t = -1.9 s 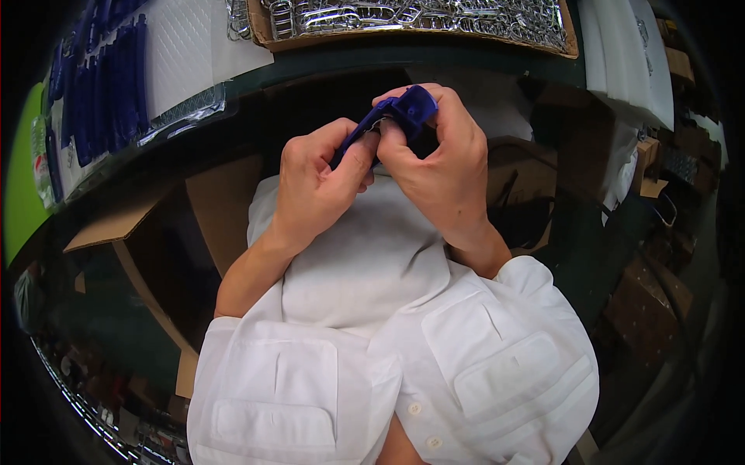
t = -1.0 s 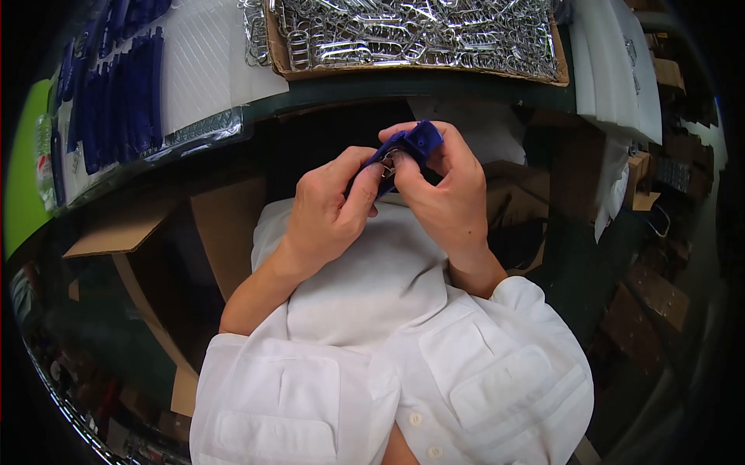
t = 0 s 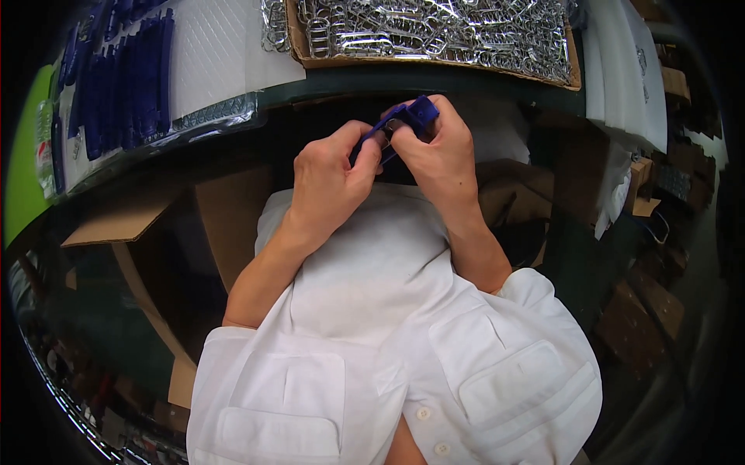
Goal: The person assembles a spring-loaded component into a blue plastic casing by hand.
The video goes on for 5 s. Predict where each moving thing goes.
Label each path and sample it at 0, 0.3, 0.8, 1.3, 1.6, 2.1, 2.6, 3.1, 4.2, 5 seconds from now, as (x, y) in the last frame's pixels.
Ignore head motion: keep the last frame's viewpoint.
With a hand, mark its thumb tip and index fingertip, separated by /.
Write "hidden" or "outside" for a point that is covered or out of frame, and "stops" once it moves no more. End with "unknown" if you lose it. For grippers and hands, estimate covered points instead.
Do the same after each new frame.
blue plastic casing: (393, 123) (399, 161) (425, 164) (423, 172) (421, 170) (420, 170) (419, 172) (422, 175) (423, 154) (447, 142)
chrome oval grille insert: (388, 134) (404, 150) (419, 159) (441, 171) (437, 166) (435, 166) (433, 167) (436, 169) (448, 146) (475, 135)
left hand: (372, 139)/(374, 140) (377, 176)/(395, 160) (381, 189)/(399, 160) (395, 212)/(397, 156) (398, 214)/(396, 158) (398, 220)/(416, 184) (397, 213)/(418, 181) (405, 217)/(399, 177) (397, 214)/(401, 152) (405, 194)/(427, 137)
right hand: (399, 124)/(401, 114) (422, 132)/(422, 118) (442, 167)/(449, 114) (464, 189)/(456, 110) (466, 176)/(448, 107) (461, 175)/(448, 109) (459, 175)/(442, 112) (470, 173)/(448, 106) (471, 140)/(457, 96) (503, 133)/(497, 88)

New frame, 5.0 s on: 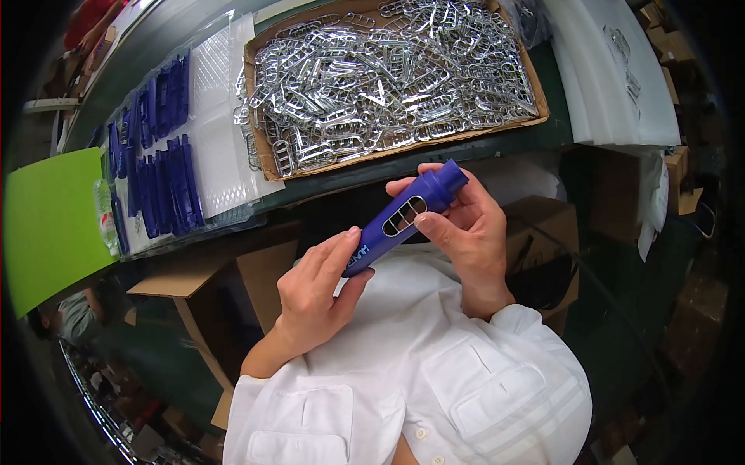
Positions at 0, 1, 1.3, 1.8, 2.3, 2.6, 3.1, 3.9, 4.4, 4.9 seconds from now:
blue plastic casing: (398, 220) outside outside outside outside outside hidden hidden hidden hidden
chrome oval grille insert: (404, 216) outside hidden hidden hidden hidden hidden hidden hidden hidden
blue plastic casing: hidden hidden hidden hidden hidden hidden (249, 332) (308, 249) (310, 243) (340, 229)
chrome oval grille insert: hidden hidden hidden hidden hidden hidden hidden hidden (437, 68) (353, 237)
left hand: (364, 268)/(359, 228) outside outside (129, 294)/(135, 297) (249, 318)/(255, 315) (240, 307)/(246, 301) (232, 325)/(233, 316) (282, 250)/(313, 221) (302, 256)/(319, 236) (329, 254)/(340, 233)
right hand: (414, 215)/(421, 166) (446, 190)/(443, 153) (461, 183)/(464, 150) (411, 53)/(415, 35) (457, 23)/(464, 12) (461, 27)/(466, 17) (422, 69)/(425, 55) (421, 85)/(430, 82) (445, 87)/(436, 63) (369, 227)/(367, 208)

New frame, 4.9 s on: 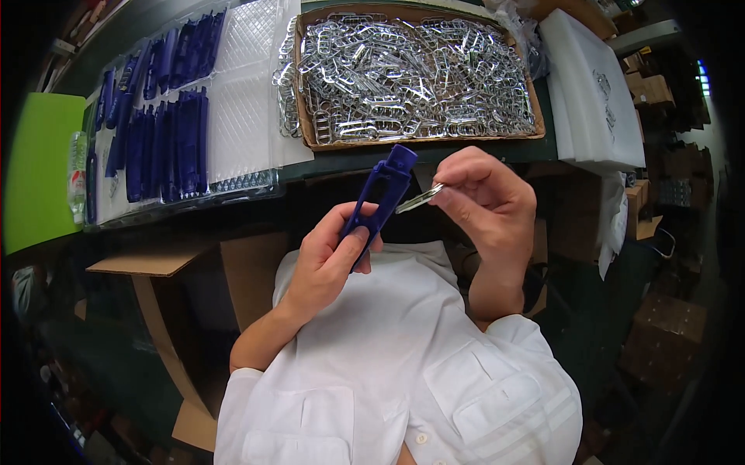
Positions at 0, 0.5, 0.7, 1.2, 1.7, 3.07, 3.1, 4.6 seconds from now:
blue plastic casing: (375, 206) (380, 207) (383, 212) (382, 211) (381, 214) (378, 206) (379, 204) outside
chrome oval grille insert: (419, 199) (385, 213) (382, 215) (379, 216) (376, 219) (380, 199) (383, 198) outside
left hand: (361, 230)/(372, 210) (364, 235)/(376, 215) (366, 239)/(378, 218) (364, 239)/(376, 217) (362, 241)/(375, 218) (354, 243)/(347, 190) (356, 242)/(348, 190) outside
right hand: (434, 192)/(439, 171) (403, 200)/(409, 192) (401, 201)/(411, 198) (398, 200)/(407, 200) (400, 194)/(418, 168) (443, 196)/(454, 150) (447, 192)/(458, 150) (496, 115)/(501, 98)

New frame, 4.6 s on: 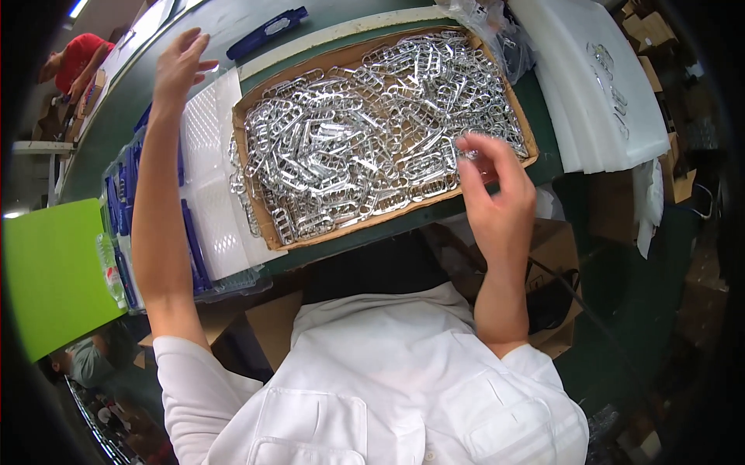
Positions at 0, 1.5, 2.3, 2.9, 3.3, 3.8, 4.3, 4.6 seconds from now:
blue plastic casing: hidden hidden (274, 371) (340, 320) (334, 319) (345, 316) (348, 305) (345, 288)
chrome oval grille insert: hidden hidden (344, 331) (335, 331) (330, 327) (343, 320) (346, 307) (341, 292)
left hand: (201, 35)/(196, 32) (257, 350)/(249, 347) (256, 378)/(264, 349) (330, 341)/(338, 314) (326, 338)/(336, 311) (334, 331)/(342, 310) (341, 315)/(347, 317) (339, 300)/(343, 305)
right hand: (462, 162)/(464, 138) (446, 29)/(455, 17) (346, 320)/(334, 305) (350, 317)/(348, 316) (345, 311)/(347, 313) (350, 304)/(349, 277) (351, 304)/(349, 283) (348, 285)/(347, 268)

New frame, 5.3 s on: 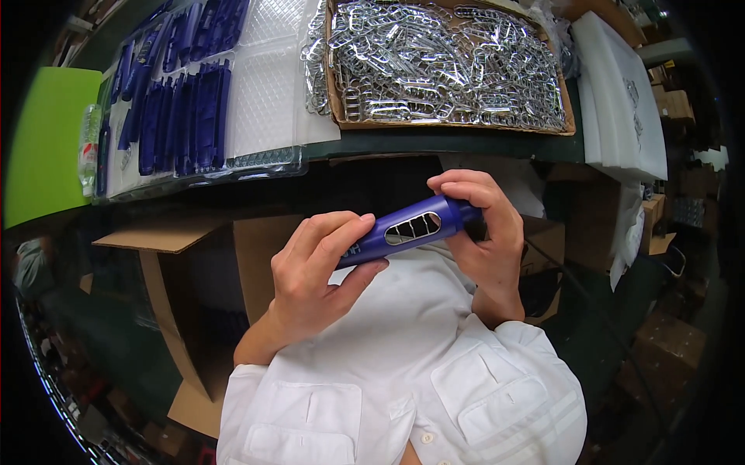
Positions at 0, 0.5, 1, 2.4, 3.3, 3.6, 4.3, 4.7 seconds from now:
blue plastic casing: (402, 230) (378, 154) outside hidden hidden hidden hidden hidden
chrome oval grille insert: (412, 228) (379, 141) outside hidden hidden hidden hidden hidden
blue plastic casing: hidden hidden hidden hidden (236, 347) (254, 310) (359, 218) (364, 217)
chrome oval grille insert: hidden hidden hidden hidden (477, 102) (393, 217) (361, 223) (359, 222)
left hand: (378, 260)/(372, 218) (347, 187)/(330, 139) outside (251, 330)/(256, 330) (224, 344)/(227, 334) (232, 315)/(245, 282) (346, 250)/(353, 213) (349, 246)/(359, 216)
right hand: (437, 218)/(446, 187) (463, 187)/(485, 148) (508, 170)/(525, 141) unknown

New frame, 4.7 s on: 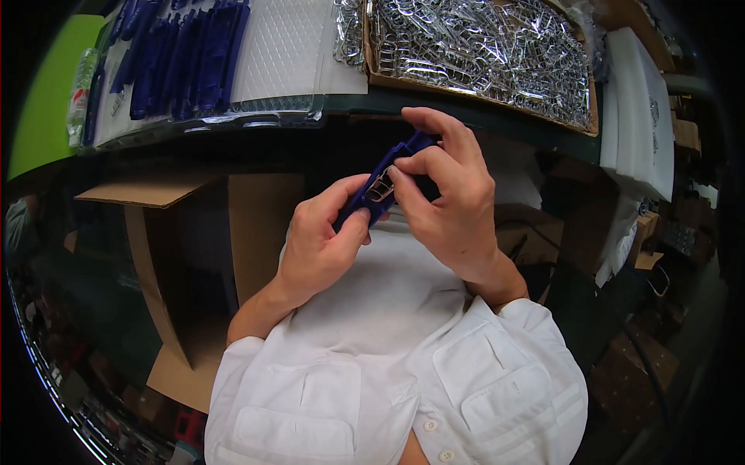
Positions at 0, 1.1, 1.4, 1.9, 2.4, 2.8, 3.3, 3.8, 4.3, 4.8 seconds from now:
blue plastic casing: (382, 183) (395, 176) (396, 164) (419, 213) (421, 206) (431, 192) outside outside outside hidden
chrome oval grille insert: (381, 187) (394, 185) (393, 172) (437, 212) (446, 203) (468, 182) outside hidden hidden hidden
left hand: (363, 213)/(377, 180) (380, 191)/(385, 192) (380, 184)/(383, 178) (391, 238)/(392, 193) (401, 236)/(404, 188) (399, 219)/(422, 163) outside outside (127, 265)/(119, 237) (220, 305)/(221, 301)
right hand: (401, 170)/(409, 167) (407, 172)/(409, 151) (406, 162)/(409, 140) (446, 203)/(454, 173) (452, 201)/(458, 169) (472, 176)/(476, 153) (507, 159)/(513, 138) (554, 106)/(561, 92) (528, 43)/(529, 33) (556, 29)/(561, 22)

